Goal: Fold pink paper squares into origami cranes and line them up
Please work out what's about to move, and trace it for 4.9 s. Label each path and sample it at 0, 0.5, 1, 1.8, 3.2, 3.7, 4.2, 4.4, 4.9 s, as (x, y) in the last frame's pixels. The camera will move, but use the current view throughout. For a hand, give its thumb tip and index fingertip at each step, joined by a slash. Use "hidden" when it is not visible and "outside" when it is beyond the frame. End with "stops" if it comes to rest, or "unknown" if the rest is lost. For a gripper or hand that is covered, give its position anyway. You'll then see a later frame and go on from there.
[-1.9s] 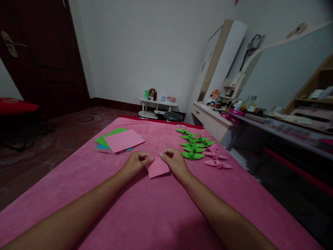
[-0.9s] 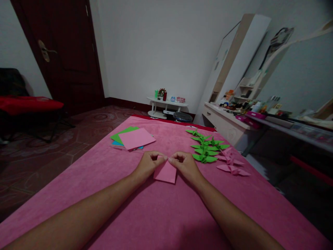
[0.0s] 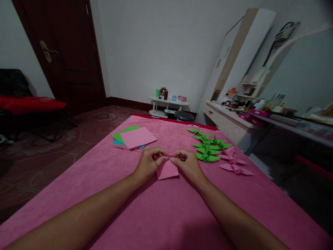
folded pink origami paper: (168, 169) (167, 171) (168, 170) (170, 170) (171, 171) (167, 174) (170, 167) (170, 166) (173, 161)
left hand: (168, 157)/(168, 158) (167, 157)/(166, 159) (169, 158)/(168, 156) (170, 158)/(169, 161) (167, 156)/(161, 163) (172, 159)/(166, 165) (168, 153)/(164, 162) (168, 155)/(165, 165) (170, 161)/(165, 172)
right hand: (171, 159)/(172, 158) (170, 159)/(171, 160) (172, 158)/(173, 160) (176, 158)/(174, 160) (177, 159)/(178, 161) (173, 159)/(176, 162) (175, 156)/(178, 161) (176, 154)/(179, 159) (180, 151)/(182, 156)

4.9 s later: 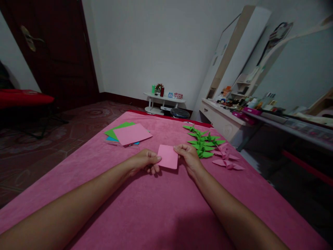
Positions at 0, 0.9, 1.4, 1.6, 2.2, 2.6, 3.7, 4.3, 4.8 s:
folded pink origami paper: (168, 157) (165, 158) (169, 159) (173, 166) (157, 140) (164, 143) (158, 156) (161, 161) (166, 153)
left hand: (164, 157)/(160, 168) (162, 150)/(157, 160) (166, 164)/(161, 172) (166, 172)/(164, 177) (160, 149)/(157, 154) (165, 153)/(163, 158) (157, 145)/(153, 155) (152, 142)/(146, 154) (159, 148)/(159, 156)
right hand: (175, 147)/(177, 152) (172, 149)/(175, 153) (174, 148)/(176, 152) (175, 153)/(177, 156) (167, 151)/(167, 153) (167, 153)/(168, 157) (165, 161)/(166, 165) (170, 152)/(172, 162) (174, 148)/(175, 156)

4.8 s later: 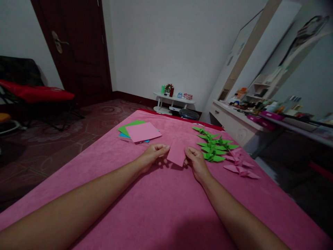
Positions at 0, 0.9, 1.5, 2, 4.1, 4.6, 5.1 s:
folded pink origami paper: (177, 153) (177, 156) (177, 157) (177, 157) (172, 153) (172, 153) (165, 166)
left hand: (170, 147)/(170, 155) (172, 151)/(168, 157) (171, 154)/(170, 161) (172, 155)/(168, 162) (165, 162)/(173, 161) (166, 156)/(168, 158) (158, 182)/(163, 180)
right hand: (185, 149)/(185, 157) (183, 151)/(183, 160) (183, 152)/(183, 159) (184, 151)/(183, 159) (191, 155)/(186, 145) (181, 159)/(173, 156) (180, 170)/(170, 172)

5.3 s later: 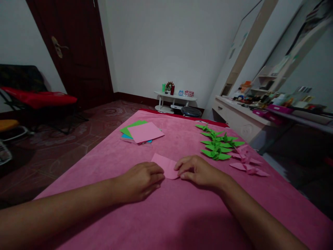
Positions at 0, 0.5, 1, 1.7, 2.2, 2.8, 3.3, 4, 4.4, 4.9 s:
folded pink origami paper: (166, 167) (165, 166) (165, 165) (165, 165) (165, 164) (164, 164) (166, 164) (174, 167) stops
left hand: (160, 185)/(167, 181) (161, 184)/(168, 180) (162, 184)/(169, 181) (162, 185)/(170, 182) (161, 186)/(170, 183) (162, 186)/(173, 180) (167, 181)/(171, 181) (173, 176)/(176, 173) (173, 176)/(176, 173) (167, 168)/(167, 167)
right hand: (182, 177)/(178, 180) (177, 170)/(179, 172) (177, 163)/(179, 165) (176, 163)/(178, 162) (176, 162)/(178, 162) (176, 163)/(177, 162) (176, 163)/(177, 162) (176, 163)/(178, 162) (188, 159)/(185, 157) (159, 195)/(163, 164)

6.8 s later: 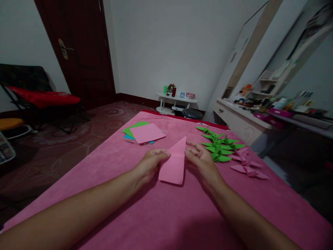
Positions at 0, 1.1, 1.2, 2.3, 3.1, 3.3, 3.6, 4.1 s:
left hand: (173, 155)/(174, 156) (171, 157)/(166, 148) (169, 158)/(165, 150) (159, 169)/(168, 173) (156, 169)/(167, 172) (156, 168)/(168, 170) (158, 171)/(171, 172) (158, 172)/(171, 171)
right hand: (187, 150)/(186, 143) (189, 162)/(183, 149) (186, 170)/(177, 158) (179, 177)/(176, 179) (180, 167)/(185, 172) (180, 168)/(184, 171) (180, 166)/(184, 170) (181, 169)/(185, 170)

